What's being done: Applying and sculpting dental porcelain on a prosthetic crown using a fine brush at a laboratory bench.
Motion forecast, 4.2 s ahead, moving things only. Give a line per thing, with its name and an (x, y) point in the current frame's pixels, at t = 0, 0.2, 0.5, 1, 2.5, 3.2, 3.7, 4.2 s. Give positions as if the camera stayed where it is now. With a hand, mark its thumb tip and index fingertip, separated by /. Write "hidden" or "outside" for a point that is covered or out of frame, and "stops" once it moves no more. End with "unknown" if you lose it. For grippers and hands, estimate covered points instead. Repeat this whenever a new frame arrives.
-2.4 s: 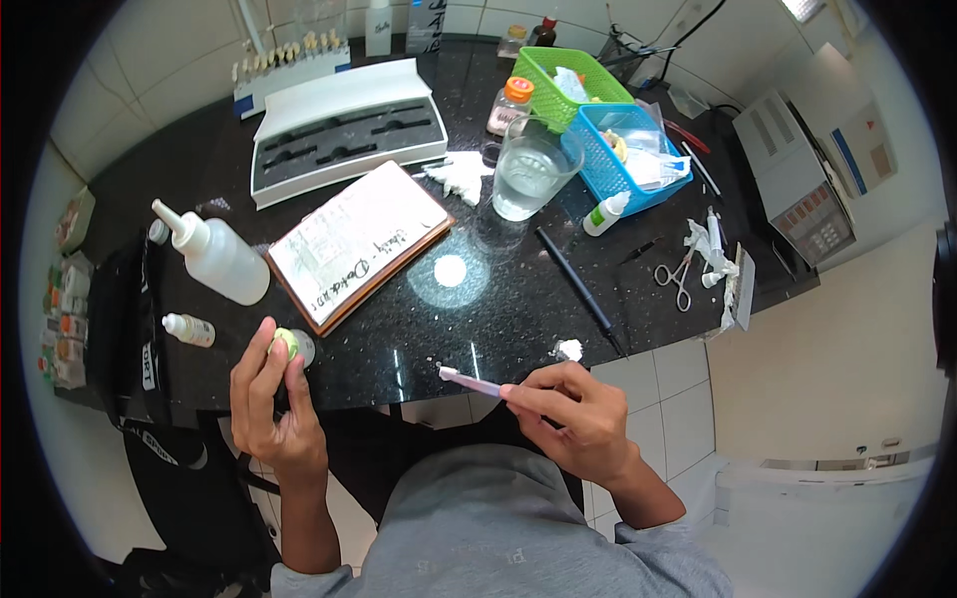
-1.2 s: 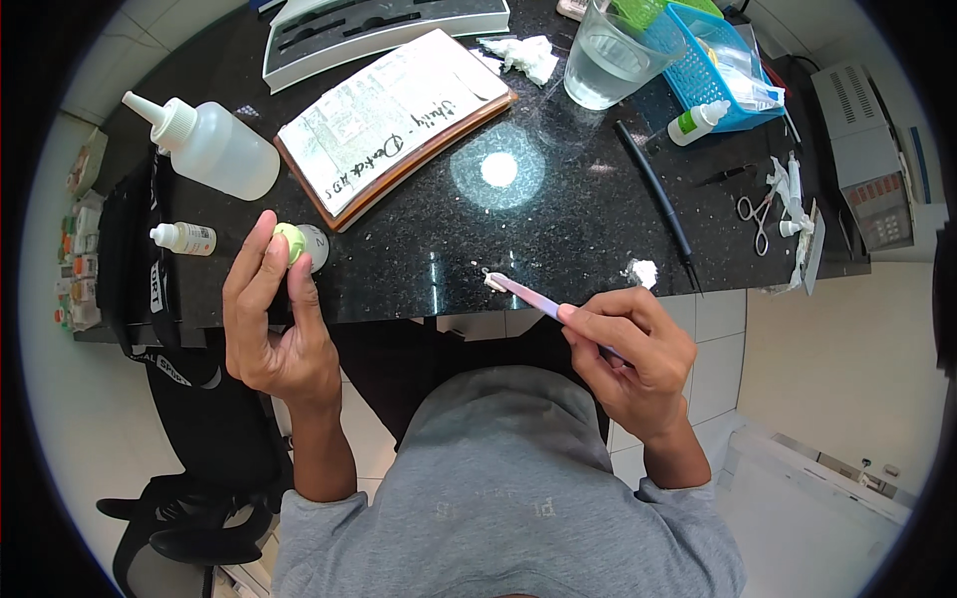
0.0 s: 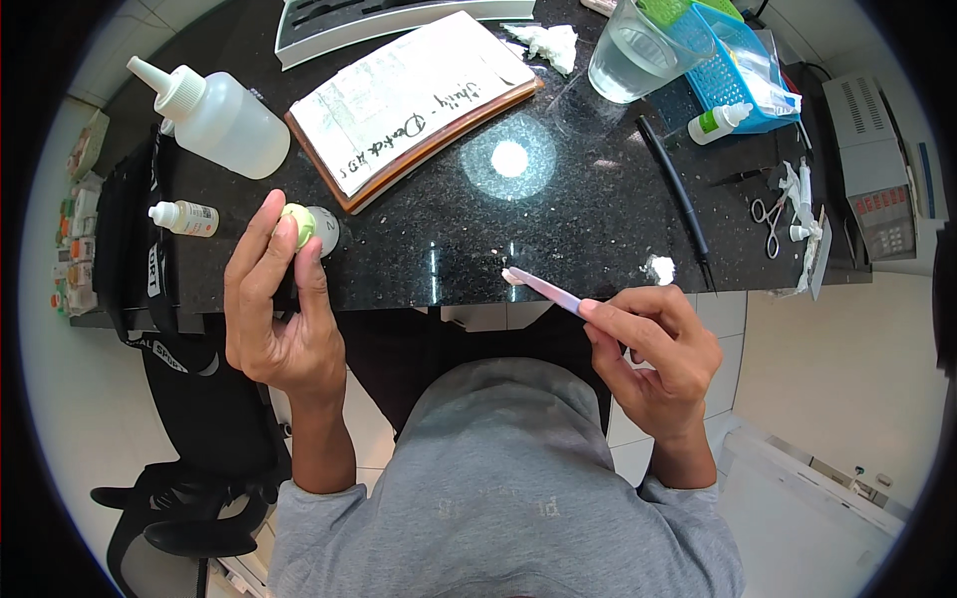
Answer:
pink and blue spatula: (583, 309) (584, 313) (579, 228) (572, 160) stops
dark blue brush handle: (677, 188) (677, 188) (677, 188) (671, 192) (687, 338) (673, 323) (686, 303) (713, 277)
small black brush tip: (739, 176) (739, 176) (739, 176) (739, 176) (739, 176) (736, 175) (814, 233) (814, 194)
left hand: (303, 239)/(290, 216) (303, 239)/(287, 216) (297, 236)/(279, 215) (281, 222)/(272, 204) (703, 341)/(694, 375) (697, 332)/(688, 360) (706, 310)/(702, 344) (737, 304)/(731, 298)
right hand: (591, 327)/(585, 302) (590, 331)/(588, 306) (605, 250)/(617, 227) (693, 225)/(701, 204) (813, 150)/(803, 150) (739, 175)/(739, 156) (799, 243)/(771, 233) (755, 225)/(777, 211)

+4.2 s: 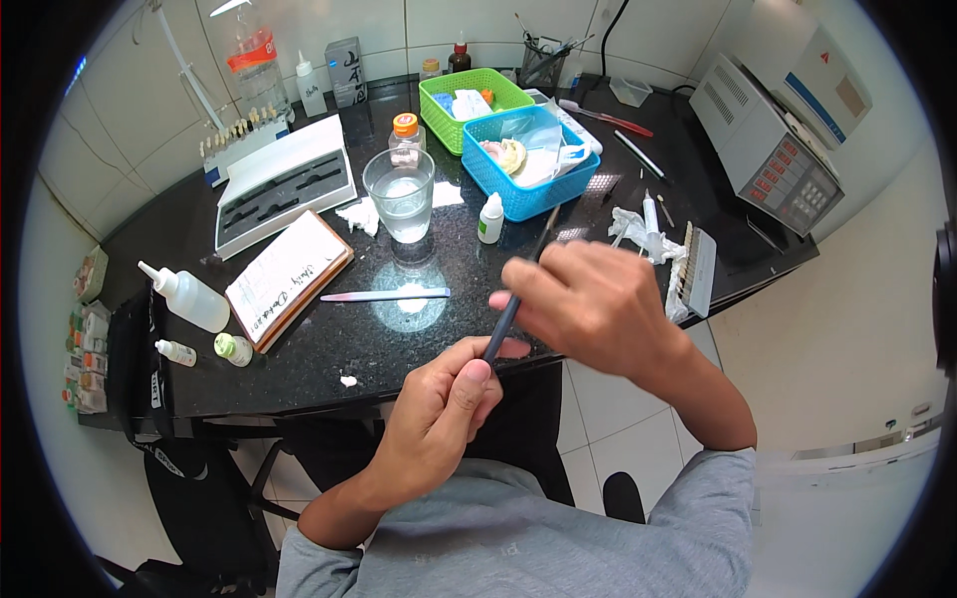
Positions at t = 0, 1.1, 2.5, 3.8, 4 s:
dark blue brush handle: (493, 344) (566, 95) (532, 85) (451, 288) (436, 284)
small black brush tip: (546, 232) hidden (398, 124) (375, 257) (373, 252)
yellow dental cast: (511, 155) (535, 115) (345, 355) (303, 375) (299, 376)
ivory dental crown: hidden hidden (344, 344) (300, 365) (296, 367)
left hand: (487, 358)/(518, 355) (416, 346)/(423, 318) (313, 324)/(372, 305) (274, 345)/(325, 328) (270, 347)/(319, 330)
right hand: (515, 287)/(519, 267) (547, 104)/(544, 85) (443, 98)/(452, 100) (397, 265)/(397, 256) (394, 266)/(391, 258)

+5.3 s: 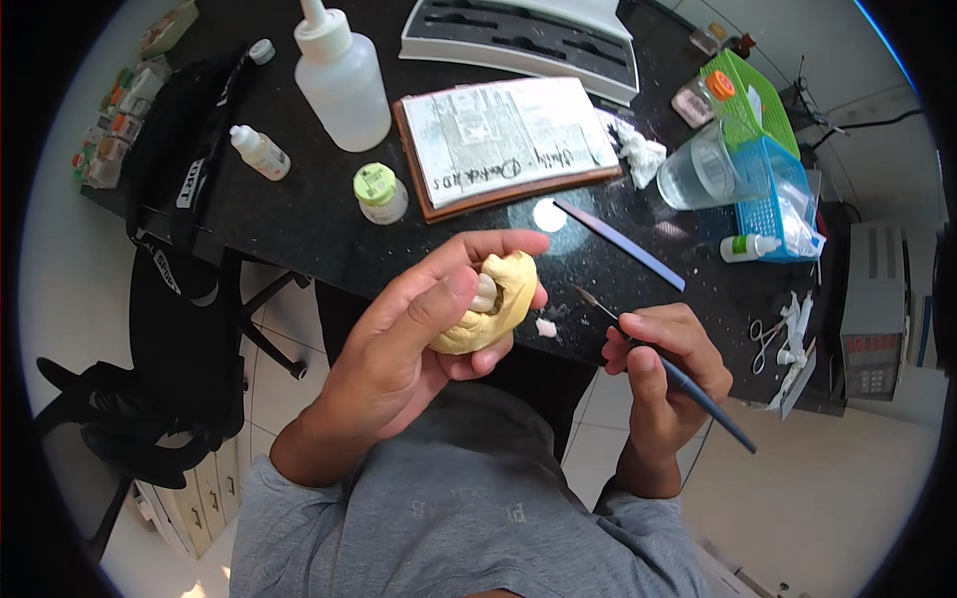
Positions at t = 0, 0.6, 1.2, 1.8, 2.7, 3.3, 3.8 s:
dark blue brush handle: (692, 389) (689, 407) (682, 404) (636, 427) (613, 423) (637, 344) (630, 349)
small black brush tip: (597, 305) (582, 350) (576, 348) (577, 343) (576, 321) (604, 223) (601, 224)
yellow dental cast: (496, 309) (495, 308) (503, 317) (510, 324) (508, 325) (550, 304) (550, 295)
ivory dental crown: (483, 293) (475, 293) (501, 292) (513, 304) (507, 303) (530, 293) (528, 284)
left hand: (465, 247)/(533, 243) (488, 274)/(513, 229) (496, 340)/(489, 262) (516, 360)/(497, 295) (518, 356)/(493, 296) (525, 335)/(501, 283) (526, 294)/(518, 252)
right hand: (625, 347)/(626, 321) (605, 362)/(615, 356) (597, 373)/(611, 357) (580, 398)/(604, 369) (553, 374)/(575, 347) (561, 312)/(607, 259) (550, 307)/(595, 260)

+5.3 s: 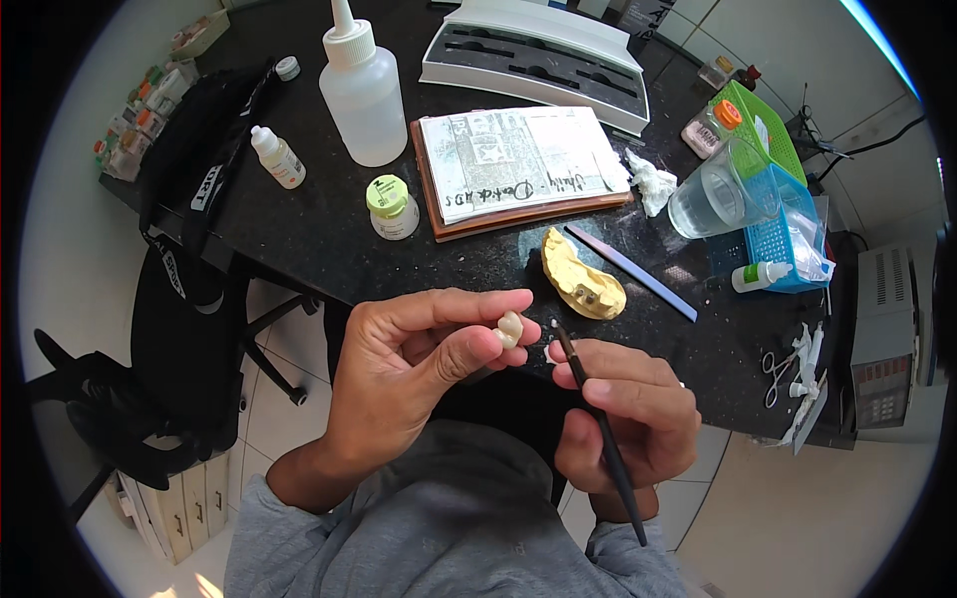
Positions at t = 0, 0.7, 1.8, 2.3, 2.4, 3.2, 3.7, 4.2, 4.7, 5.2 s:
dark blue brush handle: (613, 456) (601, 458) (599, 460) (599, 458) (600, 459) (816, 153) (719, 334) (752, 382) (603, 469) (599, 459)
small black brush tip: (565, 344) (541, 361) (538, 364) (538, 364) (538, 364) (744, 188) (681, 241) (713, 261) (541, 367) (529, 365)
ivory dental crown: (508, 330) (510, 334) (509, 339) (508, 339) (511, 339) (495, 327) (485, 325) (495, 326) (498, 333) (499, 337)
left hand: (501, 337)/(517, 294) (498, 336)/(516, 298) (499, 347)/(521, 305) (502, 347)/(519, 305) (504, 345)/(525, 304) (491, 345)/(494, 302) (487, 345)/(492, 300) (492, 335)/(504, 296) (493, 351)/(510, 301) (487, 357)/(511, 304)
right hand: (555, 398)/(596, 370) (523, 400)/(567, 387) (522, 403)/(562, 390) (523, 400)/(562, 390) (525, 404)/(564, 390) (758, 170)/(767, 170) (684, 271)/(700, 264) (726, 312)/(732, 278) (528, 408)/(564, 390) (521, 397)/(552, 385)

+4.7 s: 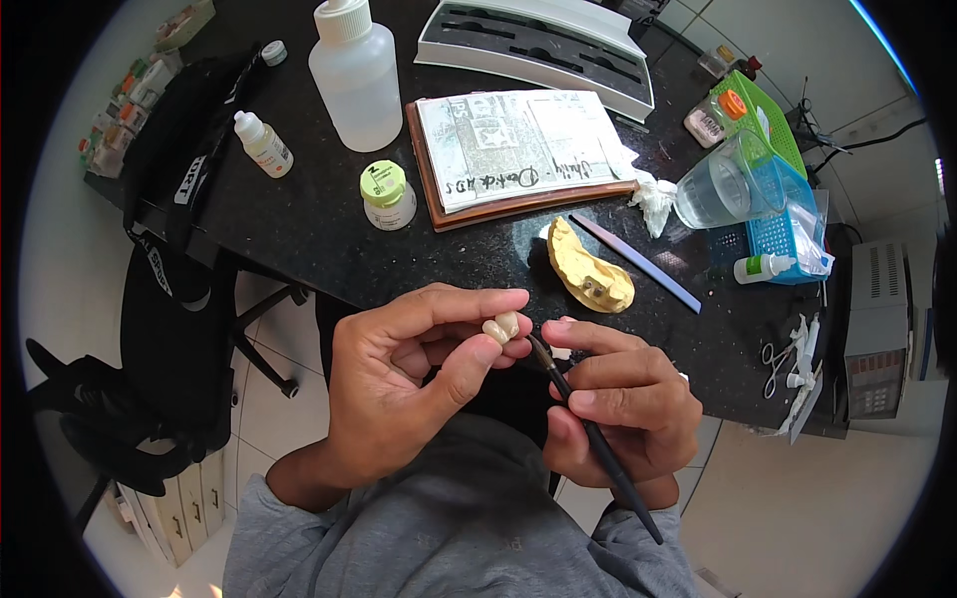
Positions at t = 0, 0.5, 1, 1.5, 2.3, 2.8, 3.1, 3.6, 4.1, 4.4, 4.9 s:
dark blue brush handle: (613, 468) (608, 458) (608, 458) (609, 458) (607, 458) (610, 463) (691, 441) (698, 439) (691, 439) (643, 460) (614, 477)
small black brush tip: (547, 363) (534, 361) (532, 363) (534, 360) (533, 364) (538, 369) (593, 359) (591, 379) (587, 378) (581, 388) (558, 400)
ivory dental crown: (501, 327) (502, 332) (502, 333) (502, 335) (501, 337) (501, 339) (499, 353) (526, 381) (527, 383) stops
left hand: (495, 347)/(513, 293) (489, 354)/(514, 297) (491, 354)/(512, 296) (491, 356)/(511, 298) (488, 346)/(500, 304) (489, 350)/(501, 307) (490, 359)/(502, 318) (510, 390)/(527, 351) (513, 394)/(528, 350) (518, 400)/(530, 354) (520, 403)/(531, 358)
right hand: (533, 405)/(572, 388) (525, 394)/(559, 382) (522, 398)/(558, 383) (525, 397)/(557, 381) (525, 397)/(558, 381) (529, 405)/(563, 391) (596, 395)/(615, 371) (600, 395)/(621, 385) (593, 396)/(612, 383) (576, 436)/(598, 404) (548, 432)/(580, 411)

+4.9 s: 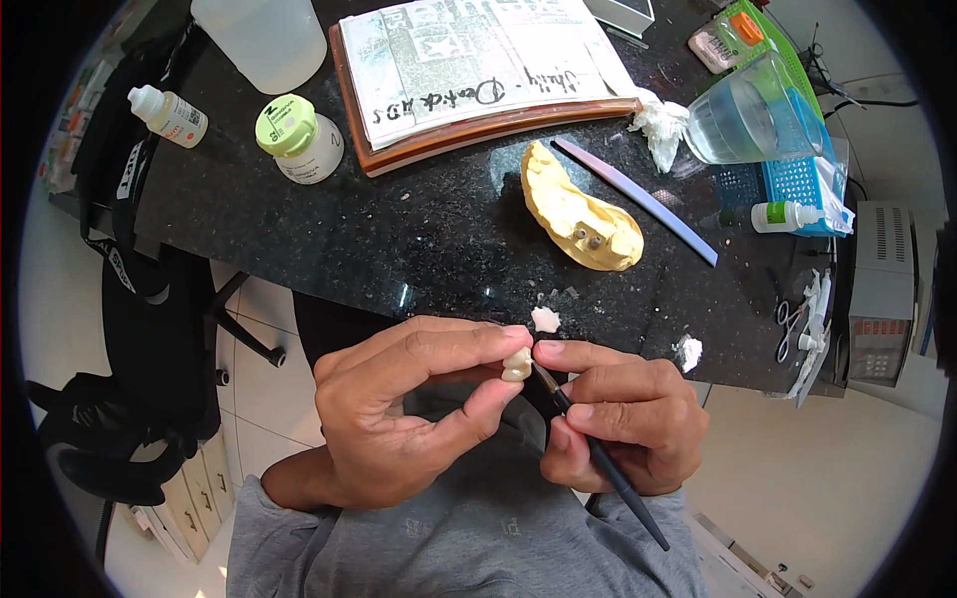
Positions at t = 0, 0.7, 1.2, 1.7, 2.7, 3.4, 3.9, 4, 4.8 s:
dark blue brush handle: (616, 477) (619, 480) (625, 477) (690, 445) (624, 472) stops
small black brush tip: (547, 381) (548, 381) (557, 387) (584, 354) (550, 377) stops
right hand: (537, 418)/(575, 400) (542, 417)/(578, 401) (540, 428)/(585, 411) (587, 377)/(612, 361) (539, 419)/(577, 399) stops

